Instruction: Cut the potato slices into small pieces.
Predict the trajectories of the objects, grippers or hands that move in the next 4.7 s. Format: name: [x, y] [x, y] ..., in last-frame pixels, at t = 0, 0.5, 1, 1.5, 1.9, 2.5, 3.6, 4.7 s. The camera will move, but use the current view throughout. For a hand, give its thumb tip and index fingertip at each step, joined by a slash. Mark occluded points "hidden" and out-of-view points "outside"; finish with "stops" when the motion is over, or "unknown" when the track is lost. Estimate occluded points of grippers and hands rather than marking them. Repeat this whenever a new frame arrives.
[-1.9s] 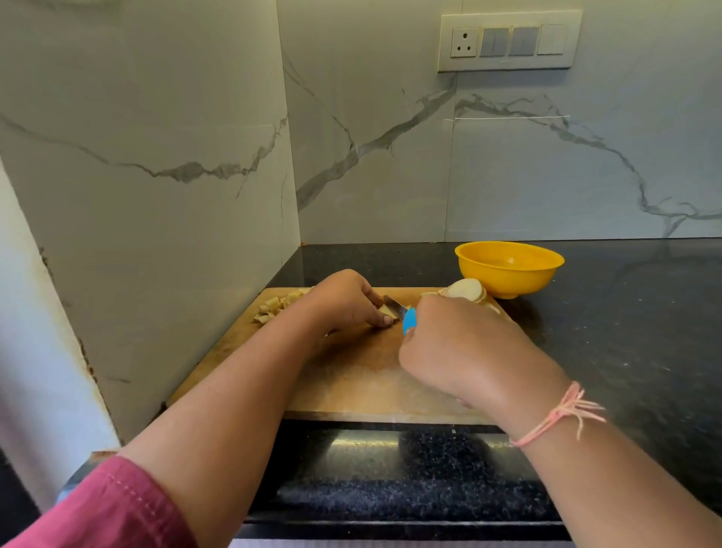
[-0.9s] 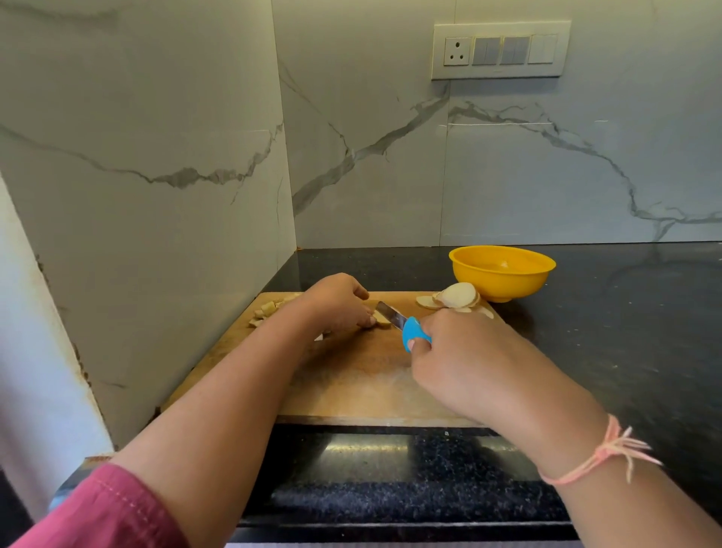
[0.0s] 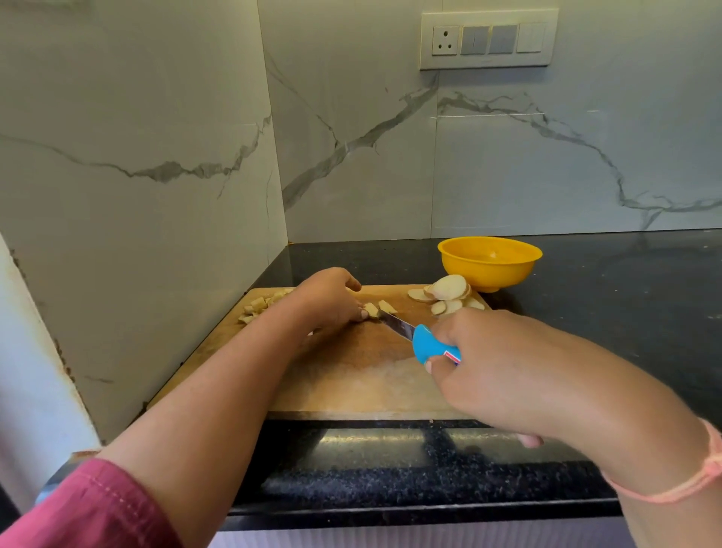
knife with blue handle: [421, 339] [444, 323] [419, 322] [420, 321] [410, 320] [422, 337] [396, 326] [387, 324]
left hand: [365, 312]/[362, 286] [370, 312]/[399, 304] [390, 307]/[376, 305] [377, 308]/[367, 307] [378, 306]/[374, 305] [378, 306]/[374, 304] [367, 310]/[364, 274] [360, 309]/[352, 268]
right hand: [425, 363]/[422, 347] [454, 321]/[443, 305] [416, 323]/[421, 321] [423, 311]/[426, 314] [411, 327]/[416, 317] [417, 343]/[415, 343] [407, 335]/[382, 300] [397, 334]/[378, 309]

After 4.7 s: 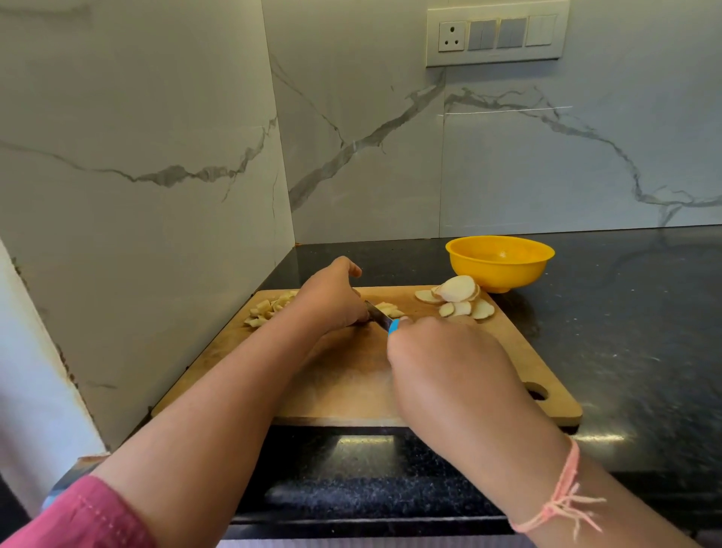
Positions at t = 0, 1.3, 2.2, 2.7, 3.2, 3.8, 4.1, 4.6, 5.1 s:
knife with blue handle: [393, 327] [440, 309] [447, 312] [470, 298] [472, 299] [471, 298] [471, 300] [469, 302] [466, 302]
potato slice: [385, 310] [384, 311] [350, 322] hidden hidden hidden hidden hidden hidden
potato slice: [428, 296] [428, 296] [428, 296] [428, 296] [437, 292] [431, 293] [421, 296] [430, 296] [388, 303]
left hand: [367, 310]/[358, 269] [366, 296]/[379, 290] [352, 300]/[359, 297] [410, 289]/[406, 275] [431, 296]/[430, 264] [429, 293]/[421, 269] [404, 287]/[404, 262] [427, 294]/[420, 268] [384, 301]/[393, 293]
right hand: [403, 338]/[383, 311] [441, 316]/[445, 294] [450, 318]/[453, 305] [476, 301]/[473, 282] [482, 298]/[482, 267] [479, 299]/[477, 271] [479, 300]/[478, 269] [477, 300]/[479, 270] [474, 306]/[470, 277]

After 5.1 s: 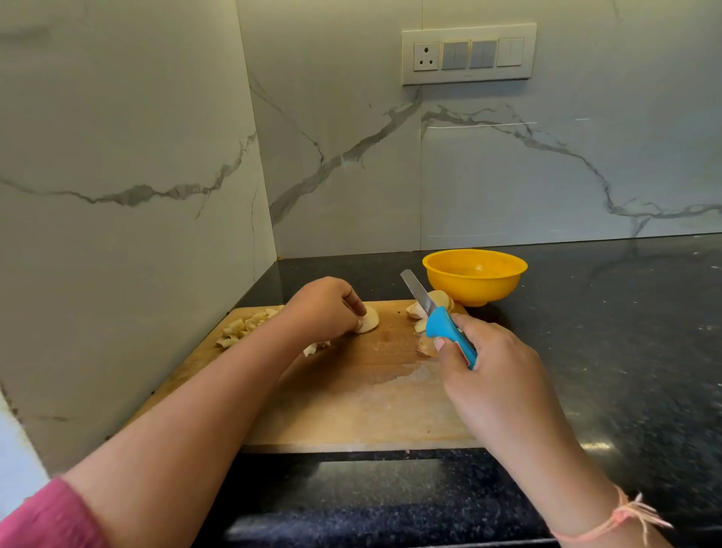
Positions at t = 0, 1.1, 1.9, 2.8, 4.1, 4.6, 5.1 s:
knife with blue handle: [438, 320] [408, 330] [409, 334] [415, 347] [430, 358] [385, 335] [430, 356]
left hand: [361, 318]/[370, 310] [361, 325]/[357, 308] [370, 330]/[361, 309] [373, 329]/[362, 303] [362, 329]/[359, 304] [354, 325]/[352, 295] [356, 326]/[360, 301]
right hand: [444, 323]/[442, 294] [411, 324]/[408, 291] [411, 321]/[409, 291] [408, 348]/[409, 330] [423, 348]/[418, 320] [381, 336]/[379, 326] [425, 346]/[418, 335]

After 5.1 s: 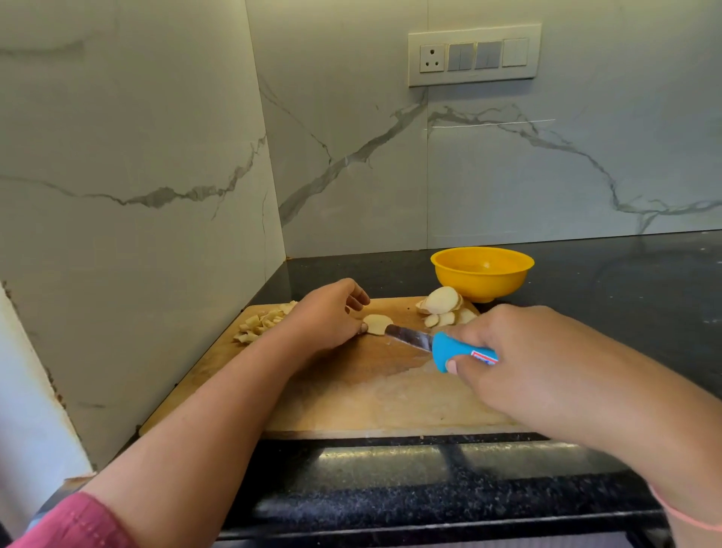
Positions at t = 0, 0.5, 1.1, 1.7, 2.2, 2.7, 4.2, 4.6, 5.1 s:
knife with blue handle: [441, 347] [438, 334] [429, 326] [422, 336] [411, 335] [433, 349] [398, 334] [411, 350] [408, 331]
left hand: [366, 322]/[370, 297] [372, 322]/[387, 309] [376, 321]/[374, 312] [384, 322]/[380, 317] [385, 321]/[381, 320] [380, 320]/[381, 320] [367, 327]/[353, 287] [366, 327]/[352, 288] [357, 323]/[351, 285]
right hand: [437, 337]/[429, 327] [436, 322]/[436, 307] [422, 318]/[424, 310] [414, 329]/[416, 311] [402, 337]/[407, 327] [420, 352]/[431, 348] [396, 336]/[392, 322] [403, 354]/[401, 338] [404, 330]/[403, 314]

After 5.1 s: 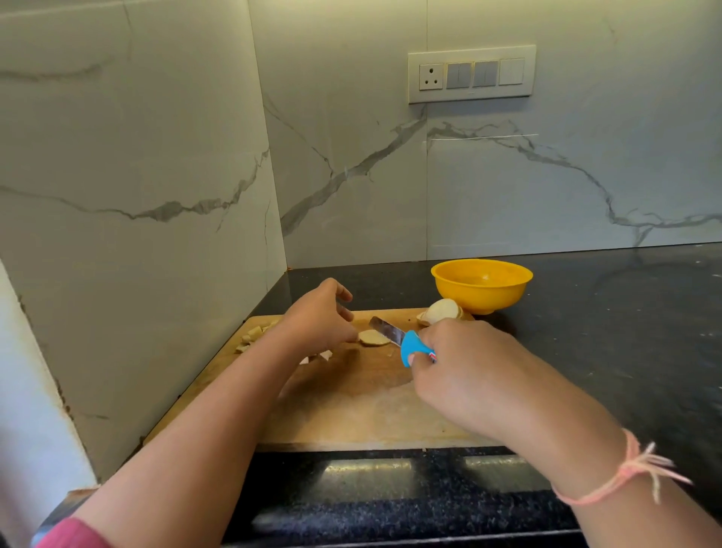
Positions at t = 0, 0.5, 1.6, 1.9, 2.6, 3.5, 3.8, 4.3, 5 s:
knife with blue handle: [410, 343] [391, 349] [420, 332] [427, 330] [438, 328] [459, 308] [456, 313] [457, 313] [446, 320]
potato slice: [443, 311] [443, 311] [443, 311] [443, 311] [443, 311] [443, 311] [435, 310] [436, 310] [387, 329]
left hand: [358, 335]/[353, 296] [365, 339]/[355, 304] [354, 333]/[363, 313] [354, 326]/[343, 327] [389, 329]/[393, 327] [429, 316]/[427, 281] [436, 315]/[431, 291] [442, 310]/[436, 284] [388, 305]/[384, 308]
right hand: [406, 342]/[404, 326] [383, 357]/[387, 347] [426, 330]/[419, 306] [433, 331]/[426, 316] [445, 324]/[439, 319] [468, 314]/[455, 306] [462, 322]/[452, 318] [465, 319]/[453, 311] [455, 319]/[444, 324]

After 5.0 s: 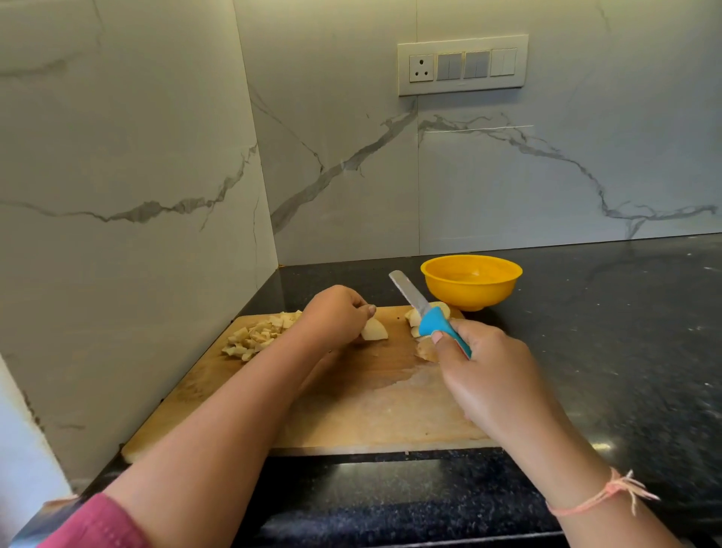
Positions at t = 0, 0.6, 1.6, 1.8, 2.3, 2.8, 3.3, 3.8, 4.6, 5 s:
knife with blue handle: [432, 320] [416, 334] [425, 362] [406, 339] [405, 357] [394, 340] [394, 351] [455, 345] [415, 345] [417, 344]
left hand: [376, 304]/[373, 306] [369, 335]/[374, 323] [371, 328]/[369, 324] [366, 327]/[367, 320] [366, 326]/[367, 317] [362, 323]/[360, 312] [359, 325]/[349, 295] [353, 334]/[401, 321] [376, 333]/[375, 315] [376, 334]/[381, 311]
right hand: [440, 319]/[430, 324] [421, 326]/[418, 316] [417, 360]/[412, 341] [404, 339]/[404, 328] [401, 369]/[399, 346] [390, 345]/[386, 329] [386, 358]/[386, 343] [452, 339]/[447, 335] [407, 346]/[410, 343] [411, 336]/[413, 327]

